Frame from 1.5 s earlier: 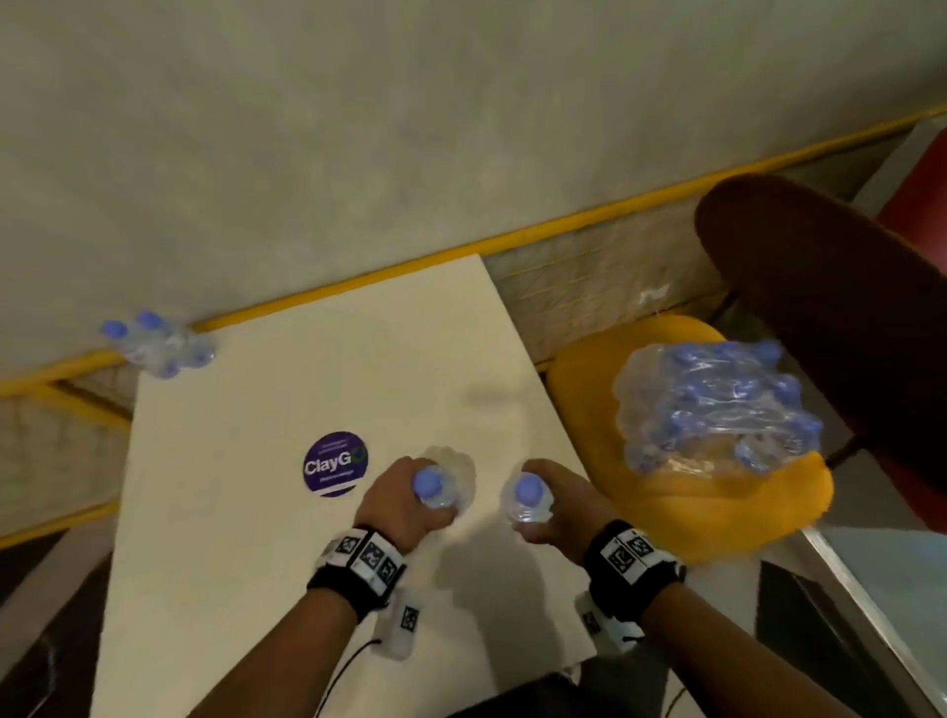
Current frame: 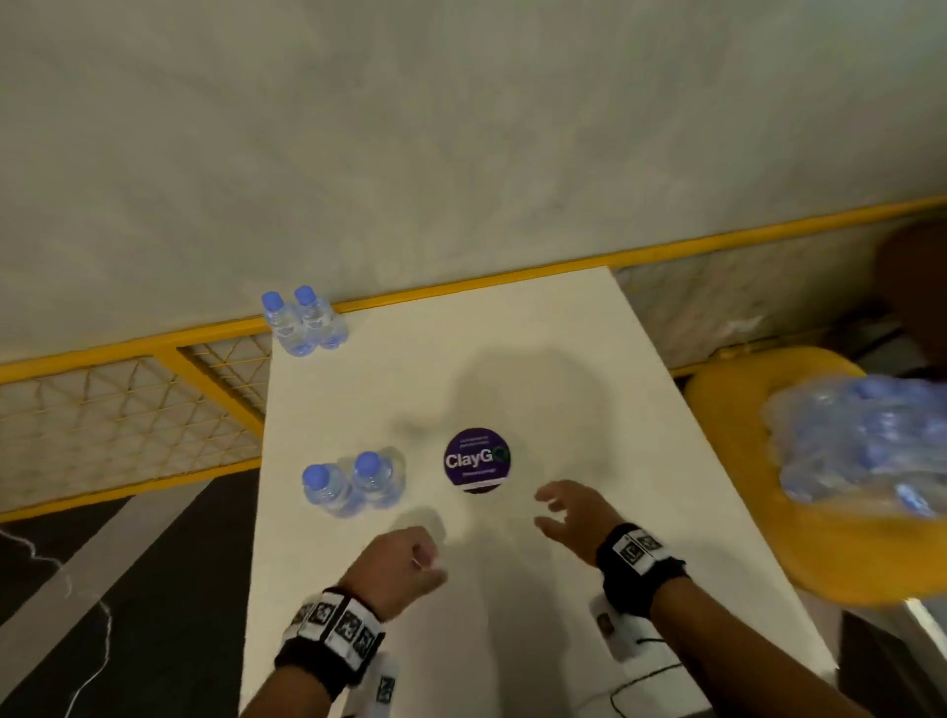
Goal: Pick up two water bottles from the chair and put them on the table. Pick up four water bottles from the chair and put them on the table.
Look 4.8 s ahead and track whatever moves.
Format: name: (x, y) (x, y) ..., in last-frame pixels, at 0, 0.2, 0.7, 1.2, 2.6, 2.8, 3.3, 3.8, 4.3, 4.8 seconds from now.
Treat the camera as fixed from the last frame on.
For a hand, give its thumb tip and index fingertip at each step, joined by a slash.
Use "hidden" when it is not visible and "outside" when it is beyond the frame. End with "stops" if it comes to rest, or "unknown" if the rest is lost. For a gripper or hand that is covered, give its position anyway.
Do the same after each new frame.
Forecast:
small water bottle with blue cap: hidden hidden (851, 473) (871, 465) (391, 564) (322, 563) (313, 530) (333, 522) stops
small water bottle with blue cap: hidden hidden outside outside (477, 541) (400, 532) (375, 518) (385, 518) stops
left hand: (442, 581)/(430, 569) (636, 569)/(624, 550) (903, 539)/(861, 489) (919, 486)/(832, 469) (416, 584)/(392, 553) (360, 569)/(333, 548) (357, 536)/(330, 519) (477, 597)/(459, 595) (881, 567)/(850, 524) (872, 463)/(850, 471)
right hand: (534, 522)/(537, 500) (745, 547)/(751, 537) outside (936, 501)/outside (467, 580)/(470, 538) (390, 570)/(399, 534) (364, 553)/(377, 537) (549, 540)/(553, 530) (920, 508)/(932, 498) (887, 470)/(898, 458)

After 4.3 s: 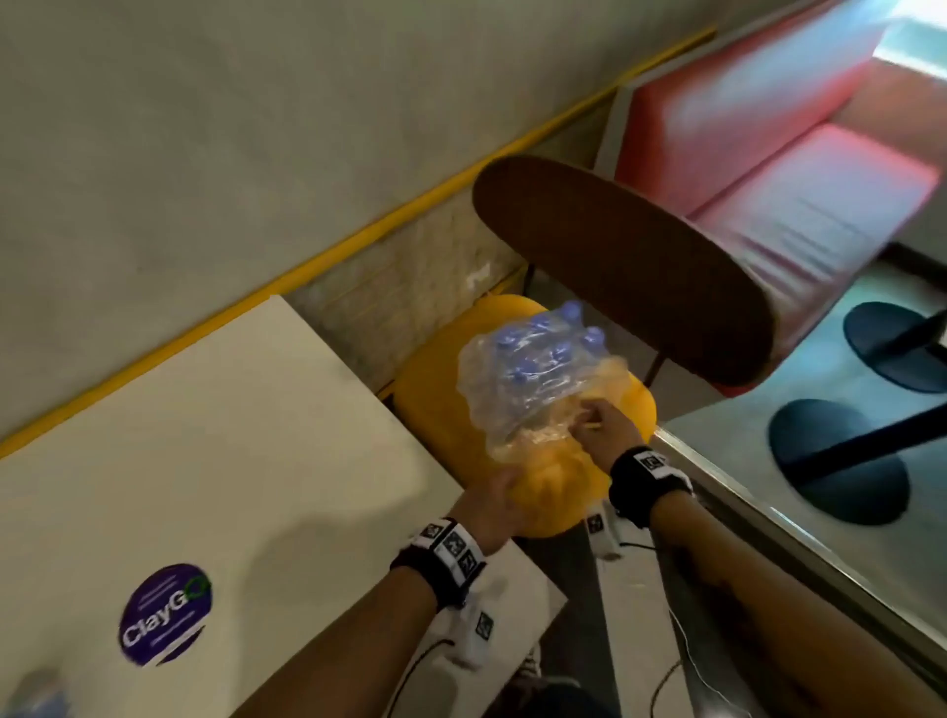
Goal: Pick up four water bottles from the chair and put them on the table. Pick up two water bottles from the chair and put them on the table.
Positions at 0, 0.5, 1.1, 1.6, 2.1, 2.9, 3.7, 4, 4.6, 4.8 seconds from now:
small water bottle with blue cap: hidden hidden (500, 500) (85, 665) (57, 675) (64, 689) stops
small water bottle with blue cap: hidden hidden (563, 482) (198, 694) outside stops
small water bottle with blue cap: hidden hidden hidden hidden hidden hidden hidden hidden (549, 417) (474, 451)
small water bottle with blue cap: hidden hidden hidden hidden hidden hidden hidden hidden (594, 402) (555, 468)
left hand: (542, 512)/(525, 474) (538, 398)/(532, 409) (523, 527)/(501, 490) outside/(33, 689) outside outside (569, 401)/(562, 415) (517, 449)/(514, 415) (561, 451)/(545, 419) (496, 480)/(474, 457)
right hand: (569, 428)/(578, 411) (548, 400)/(558, 380) (562, 515)/(563, 457) outside/(179, 676) outside (200, 702)/(207, 674) (572, 396)/(579, 383) (553, 403)/(570, 406) (576, 446)/(577, 412) (551, 508)/(551, 461)

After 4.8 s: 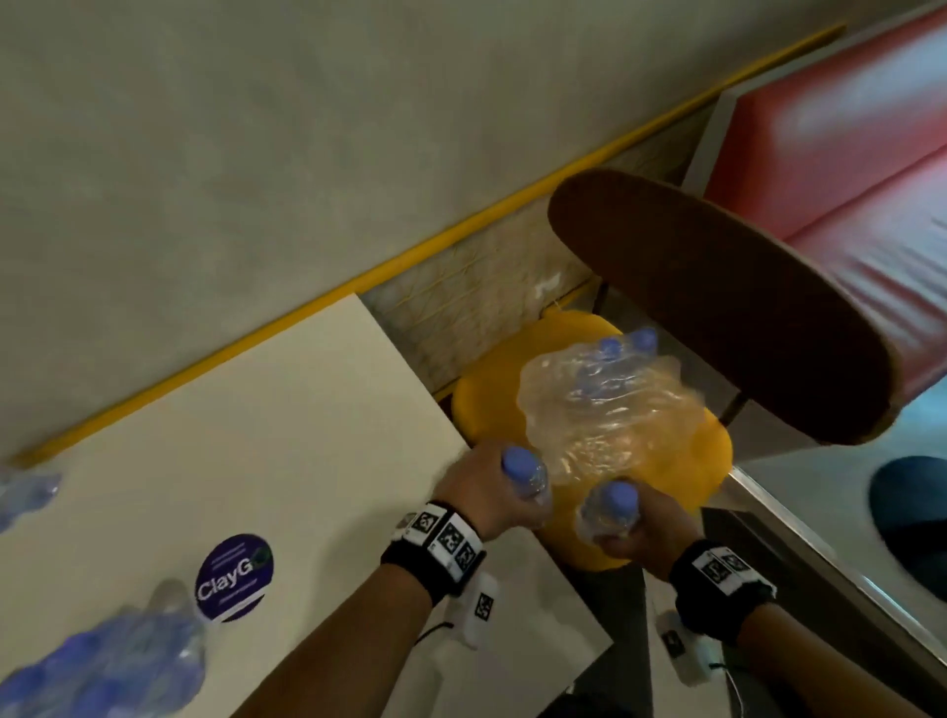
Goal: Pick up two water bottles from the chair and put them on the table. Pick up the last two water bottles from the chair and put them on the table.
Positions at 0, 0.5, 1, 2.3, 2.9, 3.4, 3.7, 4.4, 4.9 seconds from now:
small water bottle with blue cap: (525, 475) (185, 587) (148, 616) (156, 624) stops
small water bottle with blue cap: (610, 509) (292, 658) (185, 672) stops
small water bottle with blue cap: hidden hidden hidden hidden (601, 369) (594, 370) (578, 402) (514, 527) (191, 563)
small water bottle with blue cap: hidden hidden hidden hidden (641, 355) (634, 368) (632, 388) (599, 553) (296, 638)
left hand: (545, 509)/(524, 480) (187, 627)/(189, 587) (141, 655)/(136, 616) (443, 562)/(437, 541) (599, 444)/(589, 433) (597, 429)/(584, 401) unknown
right hand: (600, 545)/(605, 494) (283, 712)/(290, 636) (174, 715)/(195, 667) (559, 511)/(562, 510) (645, 447)/(642, 430) (616, 417)/(626, 410) (625, 412)/(624, 410) (600, 573)/(597, 557) (282, 691)/(291, 638)

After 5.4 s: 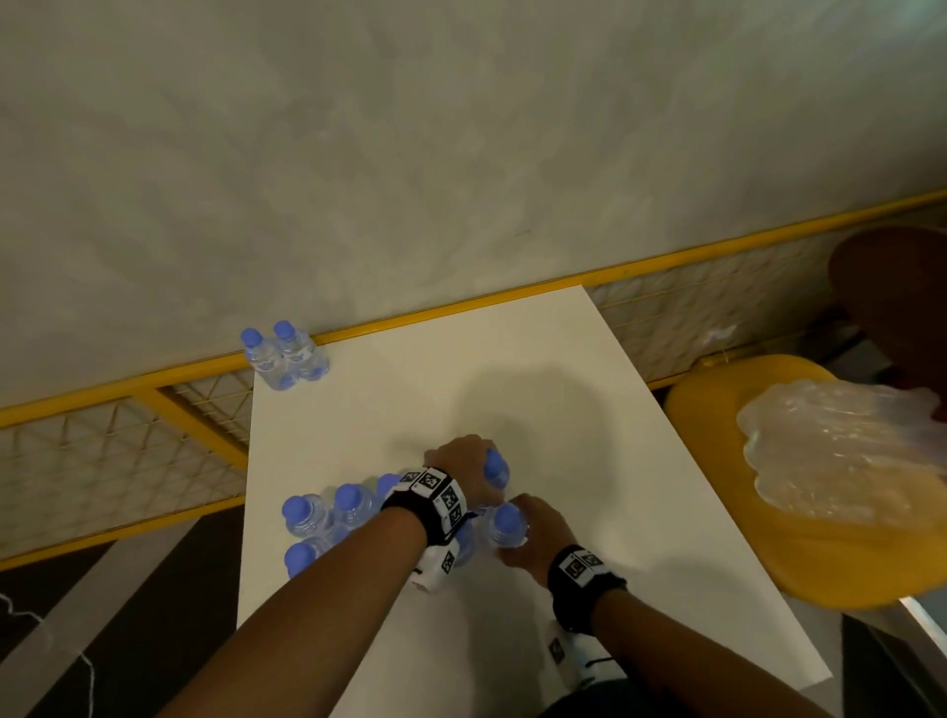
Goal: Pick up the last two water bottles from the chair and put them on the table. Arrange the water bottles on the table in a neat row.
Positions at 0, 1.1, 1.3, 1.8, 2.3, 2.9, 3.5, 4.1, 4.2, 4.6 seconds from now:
small water bottle with blue cap: (308, 515) (308, 515) (308, 515) (304, 516) (307, 407) (311, 384) (307, 378) stops
small water bottle with blue cap: (354, 503) (354, 503) (354, 503) (354, 503) (354, 503) (354, 503) (354, 503) (350, 512) (350, 514) (344, 483)
small water bottle with blue cap: (305, 558) hidden hidden (304, 574) (255, 428) (271, 387) (266, 383) stops
small water bottle with blue cap: hidden (365, 555) (365, 555) (365, 555) (365, 555) (365, 555) (365, 555) (372, 556) (376, 552) (343, 525)
small water bottle with blue cap: (493, 472) (457, 475) stops
left hand: (500, 498)/(494, 475) (341, 521)/(336, 517) (328, 554)/(317, 529) (293, 561)/(293, 557) (249, 418)/(243, 408) (262, 371)/(258, 370) (257, 374)/(253, 357) (378, 560)/(367, 520) (371, 552)/(369, 516) (323, 515)/(318, 518)
right hand: (495, 548)/(505, 522) (392, 531)/(385, 491) (310, 519)/(298, 497) (300, 514)/(296, 505) (287, 401)/(298, 390) (292, 367)/(299, 357) (284, 368)/(292, 363) (352, 513)/(348, 517) (353, 513)/(350, 514) (342, 478)/(344, 477)

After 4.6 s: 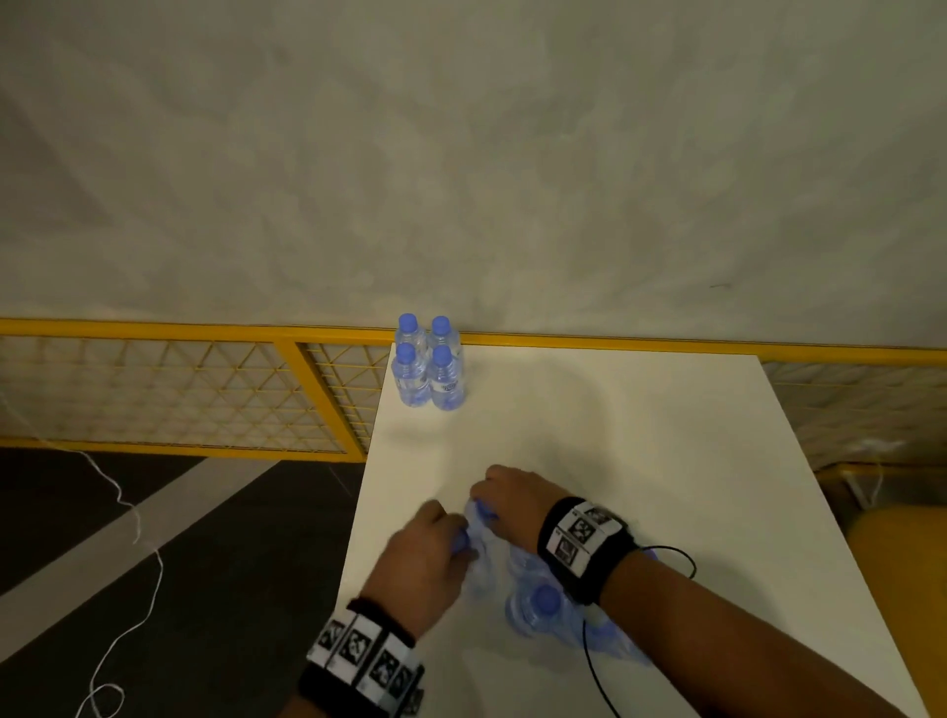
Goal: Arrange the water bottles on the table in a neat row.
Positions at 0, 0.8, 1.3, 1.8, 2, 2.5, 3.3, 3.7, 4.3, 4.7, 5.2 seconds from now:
small water bottle with blue cap: (484, 518) (491, 350) (476, 341) stops
small water bottle with blue cap: (471, 563) (486, 388) (475, 380) (483, 381) stops
small water bottle with blue cap: (525, 542) (525, 542) (525, 542) (525, 542) (525, 542) (540, 548) (533, 348) (512, 350) (513, 341) (520, 344) (520, 344)
small water bottle with blue cap: (537, 605) (537, 605) (537, 605) (537, 605) (537, 605) (529, 606) (532, 427) (524, 395) (514, 385) stops
small water bottle with blue cap: (599, 629) (599, 629) (599, 629) (599, 629) (599, 629) (599, 629) (599, 629) (599, 629) (599, 629) (599, 629) (580, 620)
left hand: (469, 556)/(463, 557) (490, 356)/(479, 351) (498, 356)/(480, 341) (512, 401)/(494, 384) (547, 525)/(542, 499) (539, 556)/(532, 537) (539, 334)/(529, 337) (518, 344)/(507, 341) (519, 341)/(513, 319) (568, 422)/(566, 402) (607, 584)/(596, 552)
right hand: (490, 516)/(489, 514) (490, 341)/(494, 338) (468, 341)/(479, 332) (506, 367)/(515, 359) (541, 504)/(546, 497) (553, 606)/(539, 574) (535, 415)/(538, 405) (528, 382)/(532, 374) (519, 374)/(516, 351) (562, 462)/(568, 444) (601, 627)/(590, 605)

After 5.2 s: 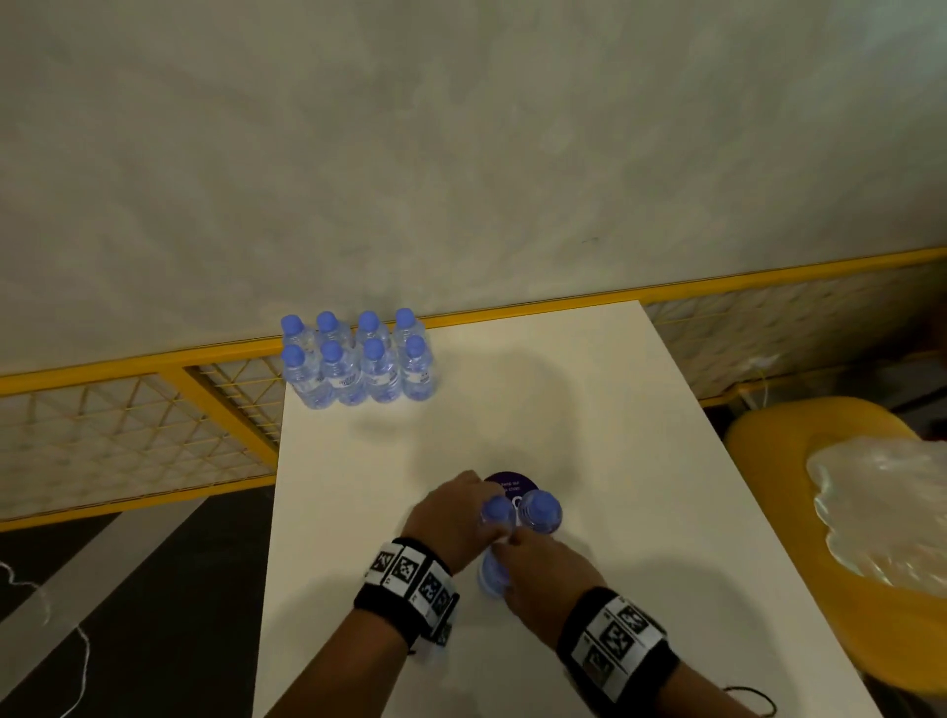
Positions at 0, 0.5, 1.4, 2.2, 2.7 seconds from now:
small water bottle with blue cap: (499, 517) (488, 436) (444, 321) stops
small water bottle with blue cap: (496, 571) (487, 515) (446, 367) (451, 360) (451, 360)
left hand: (509, 532)/(501, 506) (491, 433)/(481, 426) (441, 320)/(442, 323) (515, 414)/(511, 396) (537, 529)/(547, 510)
right hand: (507, 571)/(499, 555) (491, 506)/(491, 477) (445, 347)/(442, 322) (523, 466)/(529, 448) (557, 575)/(544, 552)

